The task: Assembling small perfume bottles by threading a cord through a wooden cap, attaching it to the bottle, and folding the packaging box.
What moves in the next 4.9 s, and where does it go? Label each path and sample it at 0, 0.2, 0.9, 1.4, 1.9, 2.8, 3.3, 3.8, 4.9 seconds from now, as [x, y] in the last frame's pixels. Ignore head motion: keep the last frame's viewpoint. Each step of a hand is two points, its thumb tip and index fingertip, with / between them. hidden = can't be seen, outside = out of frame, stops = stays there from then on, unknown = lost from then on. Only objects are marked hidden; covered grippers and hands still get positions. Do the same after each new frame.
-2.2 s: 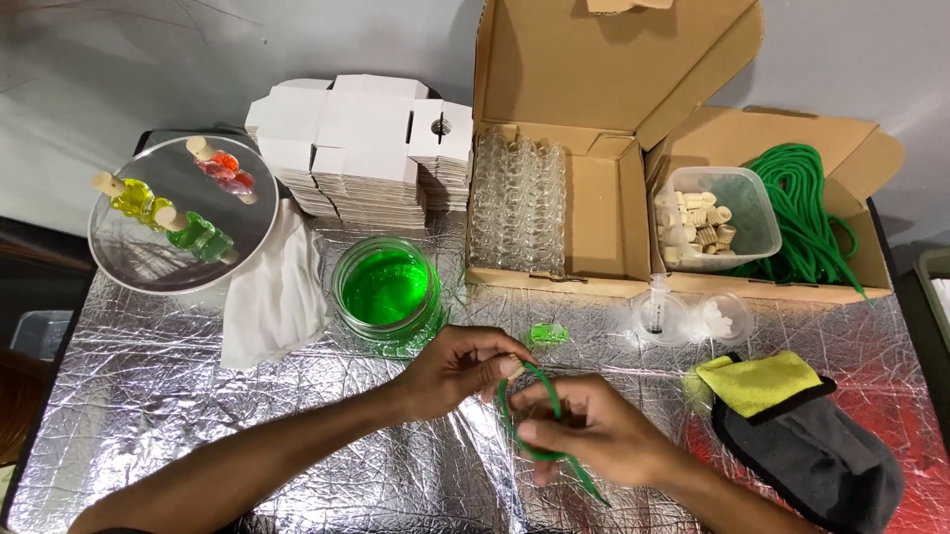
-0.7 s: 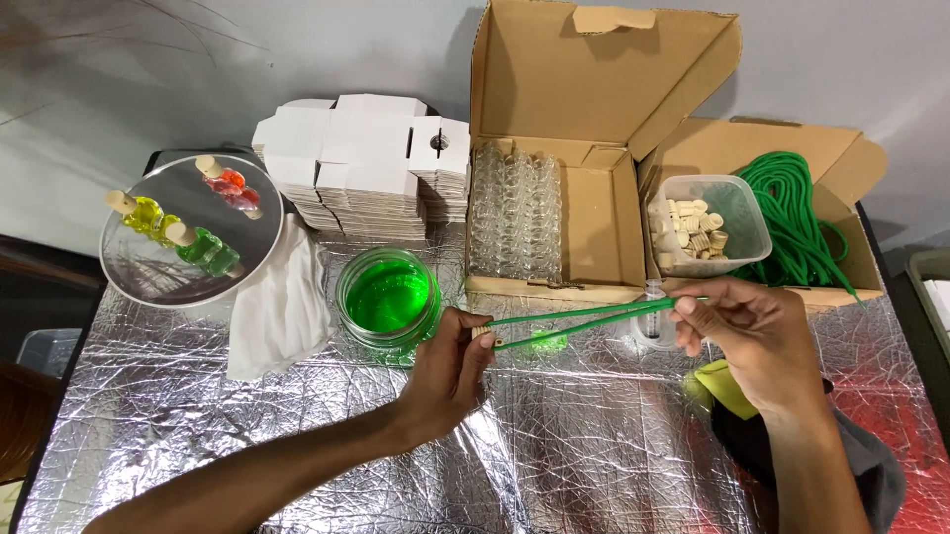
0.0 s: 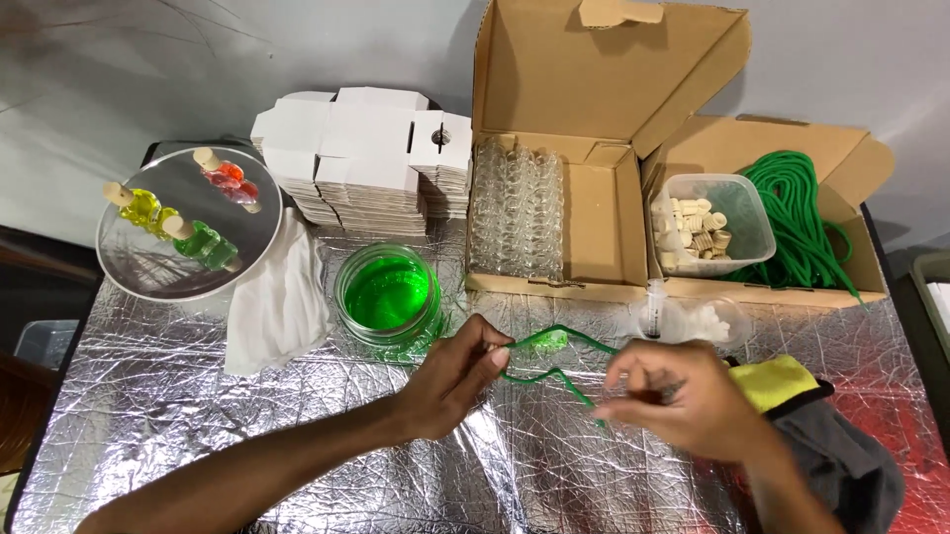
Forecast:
green cord: [558, 353] [557, 341] [554, 349] [549, 416] [548, 379] [537, 377] [513, 396] stops
wooden bottle cap: [496, 350] [503, 353] [505, 349] [515, 411] [493, 362] [509, 387] hidden hidden hidden
left hand: [503, 355]/[506, 360] [510, 362]/[516, 359] [512, 359]/[516, 358] [532, 431]/[523, 409] [491, 365]/[505, 372] [529, 424]/[537, 353] [512, 384]/[526, 382] [519, 386]/[528, 374] [524, 387]/[532, 371]
right hand: [601, 421]/[607, 402] [540, 424]/[535, 381] [534, 411]/[527, 408] [512, 477]/[521, 350] [573, 402]/[575, 415] [560, 399]/[538, 386] [543, 394]/[544, 381] [546, 392]/[541, 373] [546, 389]/[542, 367]

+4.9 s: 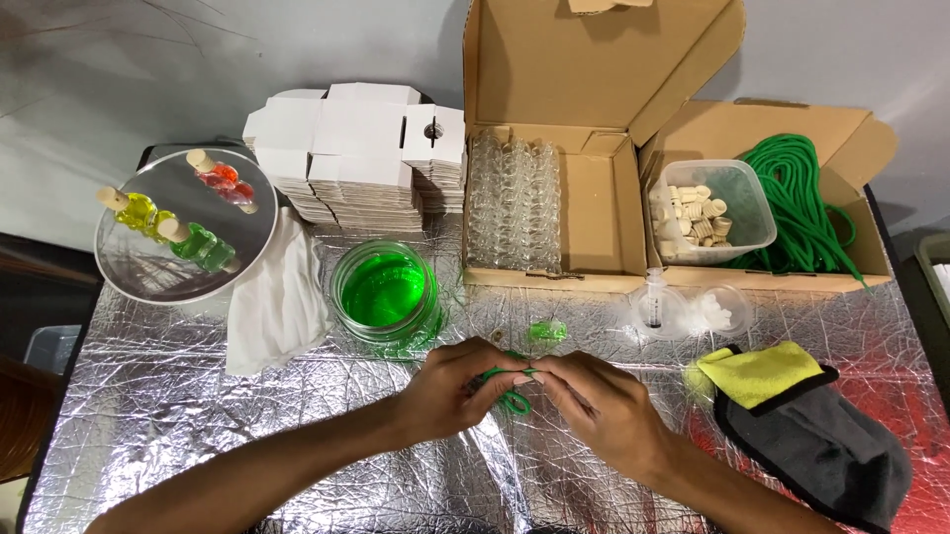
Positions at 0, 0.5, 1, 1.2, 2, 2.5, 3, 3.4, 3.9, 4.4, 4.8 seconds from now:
green cord: [512, 387] [513, 385] [513, 392] [508, 373] [492, 389] [489, 424] [488, 392] [487, 372] [494, 393] [472, 400] [455, 408]
wooden bottle cap: hidden hidden hidden hidden hidden hidden [551, 407] [561, 397] [557, 407] [529, 438] [530, 451]
left hand: [521, 382]/[529, 366] [518, 379]/[526, 371] [520, 385]/[529, 372] [522, 383]/[531, 364] [486, 372]/[505, 377] [461, 385]/[474, 400] [379, 338]/[386, 358] [372, 334]/[391, 339] [429, 339]/[434, 362] [378, 332]/[394, 348] [350, 328]/[343, 342]
right hand: [544, 384]/[539, 362] [556, 383]/[551, 356] [548, 386]/[539, 370] [557, 380]/[541, 362] [512, 417]/[503, 368] [515, 480]/[528, 478] [540, 433]/[527, 414] [548, 420]/[543, 396] [544, 427]/[546, 417] [523, 460]/[513, 450] [523, 472]/[512, 464]

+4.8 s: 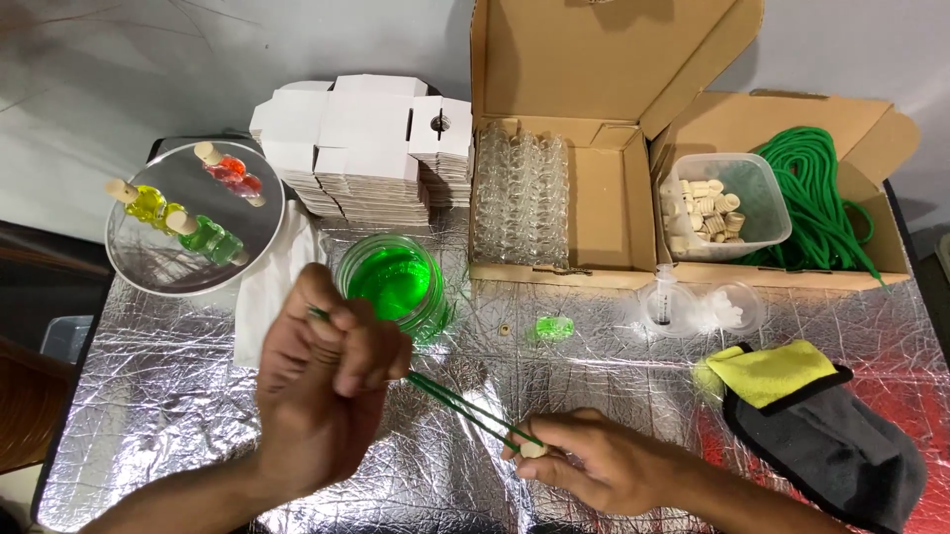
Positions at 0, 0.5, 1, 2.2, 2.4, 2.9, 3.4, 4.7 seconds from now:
green cord: [457, 403] [474, 365] [510, 358] [525, 369] [525, 373] [426, 366] [435, 370] [578, 396]
wooden bottle cap: [533, 448] hidden hidden [408, 375] [408, 373] [405, 375] [410, 380] [503, 351]
small wooden bead: [505, 328] [505, 328] hidden [535, 376] [535, 377] [528, 383] [530, 381] [524, 359]
left hand: [350, 322]/[343, 336] [462, 364]/[464, 383] [505, 361]/[499, 378] [518, 374]/[517, 387] [521, 380]/[513, 393] [500, 385]/[512, 389] [516, 383]/[523, 377] [514, 360]/[541, 328]
right hand: [525, 469]/[514, 460] [526, 412]/[507, 381] [539, 411]/[501, 358] [547, 383]/[539, 361] [546, 389]/[541, 367] [539, 397]/[531, 370] [539, 387]/[532, 364] [639, 392]/[637, 366]

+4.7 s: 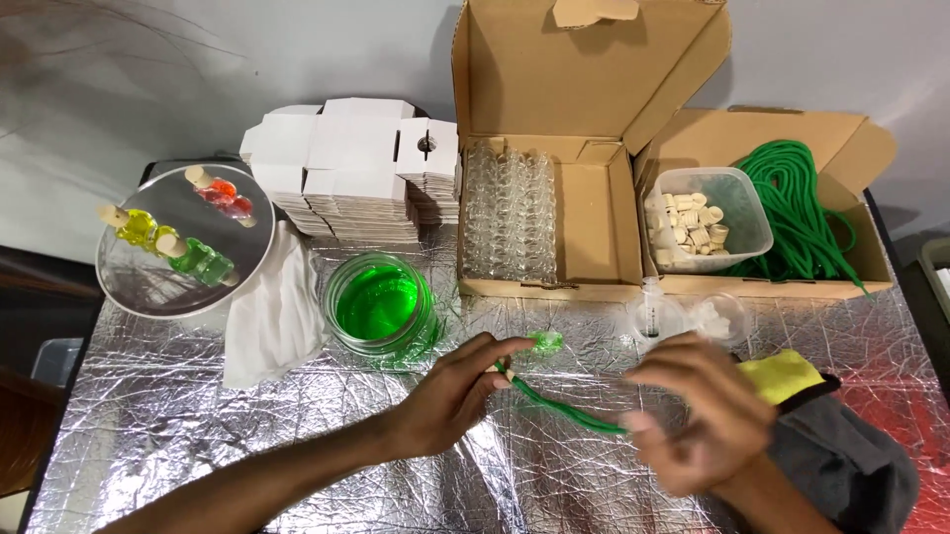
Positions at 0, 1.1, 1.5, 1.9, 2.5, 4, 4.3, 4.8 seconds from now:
green cord: [567, 411] [587, 396] [572, 382] [571, 389] [566, 394] [652, 388] [629, 387] [591, 363]
wooden bottle cap: [493, 366] [508, 378] [507, 376] [509, 375] [515, 383] hidden [577, 355] [557, 357]
small wooden bead: [509, 375] [534, 384] [530, 380] [531, 380] [533, 384] hidden hidden [576, 355]
small glass bottle of green perfume: [546, 343] [546, 343] [546, 343] [546, 343] [546, 343] [522, 373] [522, 365] [507, 361]
left hand: [504, 375]/[530, 342] [509, 385]/[507, 389] [511, 385]/[509, 391] [512, 385]/[514, 385] [516, 393]/[510, 384] [525, 399]/[528, 346] [512, 377]/[523, 359] [490, 355]/[518, 343]
right hand: [626, 406]/[624, 379] [558, 387]/[547, 371] [550, 387]/[539, 378] [542, 394]/[532, 376] [529, 413]/[532, 363] [549, 374]/[539, 360] [557, 360]/[542, 325] [569, 368]/[554, 348]

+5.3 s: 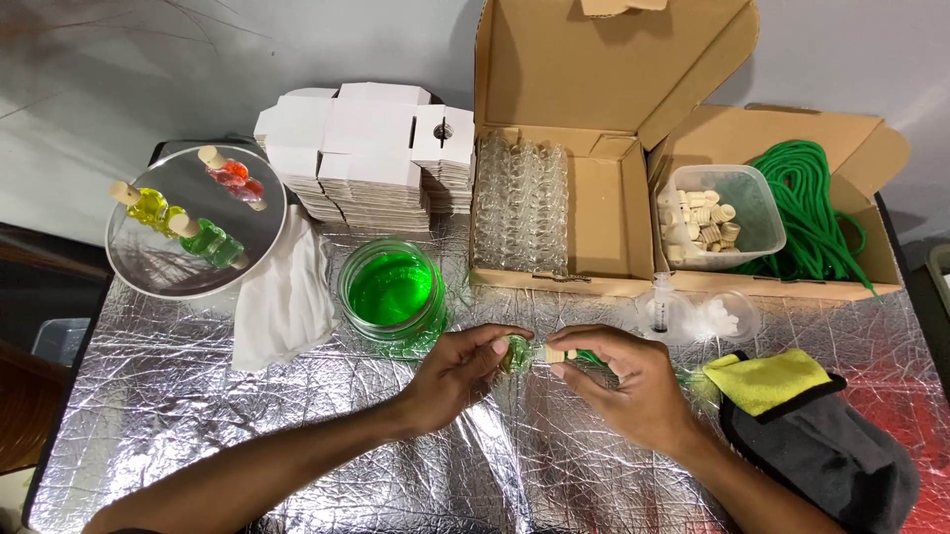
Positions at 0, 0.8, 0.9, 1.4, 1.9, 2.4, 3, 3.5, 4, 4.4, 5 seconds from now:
green cord: [592, 359] [601, 379] [597, 374] [596, 374] [596, 377] [596, 383] [597, 383] [598, 386] [597, 385] [667, 365] [665, 362]
wooden bottle cap: [557, 353] [551, 359] [554, 359] [557, 362] [558, 363] [561, 362] [565, 362] [562, 363] [563, 362] [562, 369] [563, 374]
small glass bottle of green perfume: [517, 353] [521, 358] [525, 358] [526, 357] [527, 358] [532, 360] [535, 358] [533, 361] [534, 363] [533, 370] [534, 372]
left hand: [502, 346]/[529, 336] [510, 352]/[532, 338] [514, 357]/[531, 333] [518, 360]/[528, 330] [520, 370]/[535, 344] [524, 379]/[520, 353] [524, 380]/[532, 339] [525, 381]/[542, 346] [522, 388]/[534, 325] [520, 384]/[539, 353] [528, 395]/[538, 358]

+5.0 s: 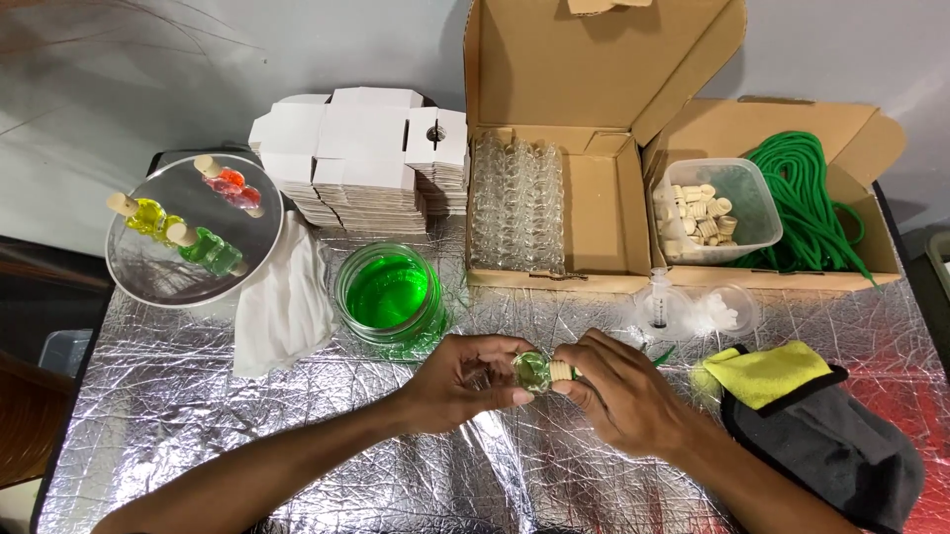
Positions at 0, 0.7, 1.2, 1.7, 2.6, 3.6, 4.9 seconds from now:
green cord: [662, 357] [642, 356] [640, 360] [593, 388] [663, 392] [613, 325] [629, 322]
wooden bottle cap: [561, 372] [556, 381] [555, 365] [550, 373] [551, 382] [579, 317] [586, 314]
small wooden bead: hidden hidden [573, 365] [569, 370] hidden hidden [594, 301]
small glass bottle of green perfume: [531, 371] [528, 380] [527, 368] [524, 373] [527, 385] [568, 326] [579, 322]
left hand: [526, 394]/[536, 357] [525, 408]/[532, 366] [527, 383]/[536, 381] [516, 371]/[524, 385] [529, 410]/[525, 409] [535, 404]/[548, 378] [532, 402]/[547, 382]
right hand: [562, 386]/[555, 365] [555, 391]/[561, 383] [554, 382]/[548, 368] [555, 390]/[546, 367] [556, 386]/[557, 408] [581, 322]/[584, 306] [602, 300]/[601, 307]

